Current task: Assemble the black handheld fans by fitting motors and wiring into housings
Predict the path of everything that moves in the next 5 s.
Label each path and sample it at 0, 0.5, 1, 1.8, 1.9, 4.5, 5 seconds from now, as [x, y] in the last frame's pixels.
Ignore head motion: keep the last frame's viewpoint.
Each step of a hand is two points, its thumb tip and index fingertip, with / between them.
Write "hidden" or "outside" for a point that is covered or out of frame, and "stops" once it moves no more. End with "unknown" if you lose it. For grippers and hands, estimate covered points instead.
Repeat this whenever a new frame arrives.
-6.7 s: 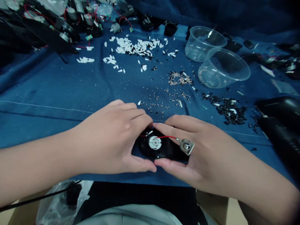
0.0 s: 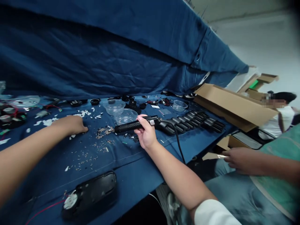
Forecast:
black electric screwdriver: [138, 126] [138, 126] [131, 122] [129, 138] [129, 138] [108, 220] [70, 179]
right hand: [139, 114]/[138, 118] [139, 114]/[137, 118] [136, 114]/[135, 114] [140, 130]/[131, 126] [139, 130]/[130, 127] [68, 214]/[100, 199] [22, 191]/[53, 170]

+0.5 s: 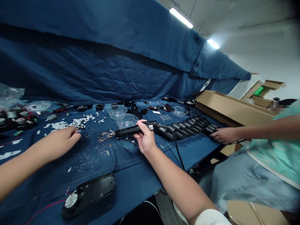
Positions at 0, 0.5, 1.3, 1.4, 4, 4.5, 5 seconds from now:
black electric screwdriver: [138, 129] [131, 125] [129, 140] [128, 140] [104, 205] [75, 172] [76, 168]
left hand: [81, 133]/[74, 139] [81, 155]/[84, 157] [78, 163]/[80, 164] [78, 163]/[80, 164] [79, 206]/[85, 204] [83, 197]/[79, 203] [86, 194]/[79, 200]
right hand: [139, 119]/[137, 122] [135, 118]/[135, 118] [138, 133]/[130, 129] [137, 133]/[130, 130] [75, 192]/[99, 185] [38, 178]/[62, 164] [38, 174]/[61, 159]

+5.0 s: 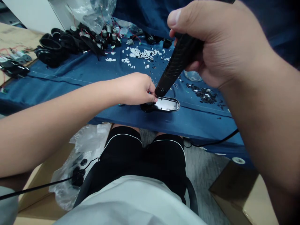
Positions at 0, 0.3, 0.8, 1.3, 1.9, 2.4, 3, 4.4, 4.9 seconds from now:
black fan housing with motor and wires: [161, 104] [160, 104] [161, 105] [163, 106] [162, 107] [158, 102] [158, 105] [167, 55] [158, 69]
black electric screwdriver: [187, 47] [190, 39] [186, 28] [182, 35] [240, 21] outside [249, 108] [244, 111] [244, 111]
left hand: [155, 100]/[150, 102] [151, 103]/[149, 91] [155, 112]/[153, 102] [156, 115]/[153, 99] [156, 117]/[154, 99] [155, 109]/[151, 100] [154, 113]/[150, 105] [140, 32]/[136, 34] [161, 80]/[154, 57]
right hand: [171, 22]/[174, 33] [171, 33]/[174, 40] [161, 44]/[163, 52] [150, 40]/[158, 52] outside/[222, 11] outside [278, 111]/[261, 108] [162, 57]/[169, 49] [160, 70]/[167, 69]

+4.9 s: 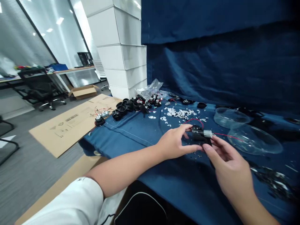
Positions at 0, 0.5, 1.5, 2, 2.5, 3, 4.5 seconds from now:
black fan housing with motor and wires: [199, 136] [200, 136] [201, 139] [191, 150] [185, 164] [190, 178] [190, 178]
left hand: [204, 152]/[196, 127] [199, 144]/[195, 126] [198, 145]/[195, 124] [189, 126]/[189, 136] [184, 126]/[175, 135] [179, 125]/[173, 130] [181, 124]/[173, 133]
right hand: [204, 144]/[209, 137] [202, 145]/[202, 135] [201, 147]/[204, 134] [188, 159]/[189, 145] [181, 173]/[186, 157] [207, 119]/[206, 123] [204, 89]/[208, 84]

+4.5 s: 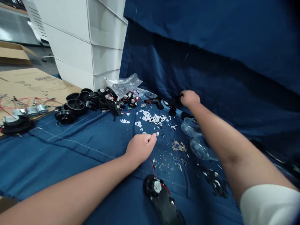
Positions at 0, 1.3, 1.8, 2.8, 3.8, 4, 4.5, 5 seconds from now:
black fan housing cover half: [176, 101] [193, 197] [193, 197] [183, 184] [184, 185] stops
left hand: [158, 134]/[149, 144] [176, 187]/[169, 193] [181, 183]/[172, 187] outside outside/[197, 224] [186, 221]/[186, 209] outside/[207, 219] outside/[196, 224]
right hand: [178, 97]/[181, 94] [195, 165]/[188, 161] [186, 190]/[182, 194] [188, 191]/[186, 192] [187, 199]/[186, 195] [187, 198]/[186, 195] [189, 199]/[186, 194] [188, 199]/[187, 198]

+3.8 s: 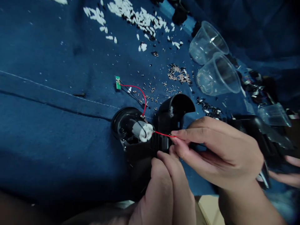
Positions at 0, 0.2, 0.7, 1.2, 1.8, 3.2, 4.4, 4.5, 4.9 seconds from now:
left hand: [180, 188]/[179, 162] [166, 164]/[168, 147] [193, 194]/[199, 163] [179, 187]/[178, 164] [146, 144]/[167, 146] [157, 191]/[162, 169] [167, 193]/[177, 169] [165, 195]/[178, 168] [165, 208]/[183, 175]
right hand: [174, 141]/[173, 139] [173, 141]/[174, 139] [176, 141]/[173, 138] [175, 141]/[174, 141] [180, 139]/[174, 138] [178, 139]/[173, 138] [166, 128]/[169, 135] [166, 130]/[167, 138] [169, 128]/[168, 138]

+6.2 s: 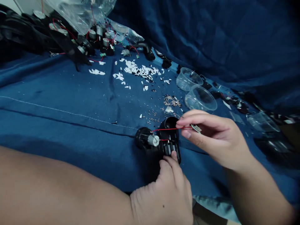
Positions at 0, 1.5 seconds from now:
left hand: [184, 186]/[180, 166] [184, 204]/[181, 167]
right hand: [180, 134]/[177, 124] [189, 142]/[185, 143]

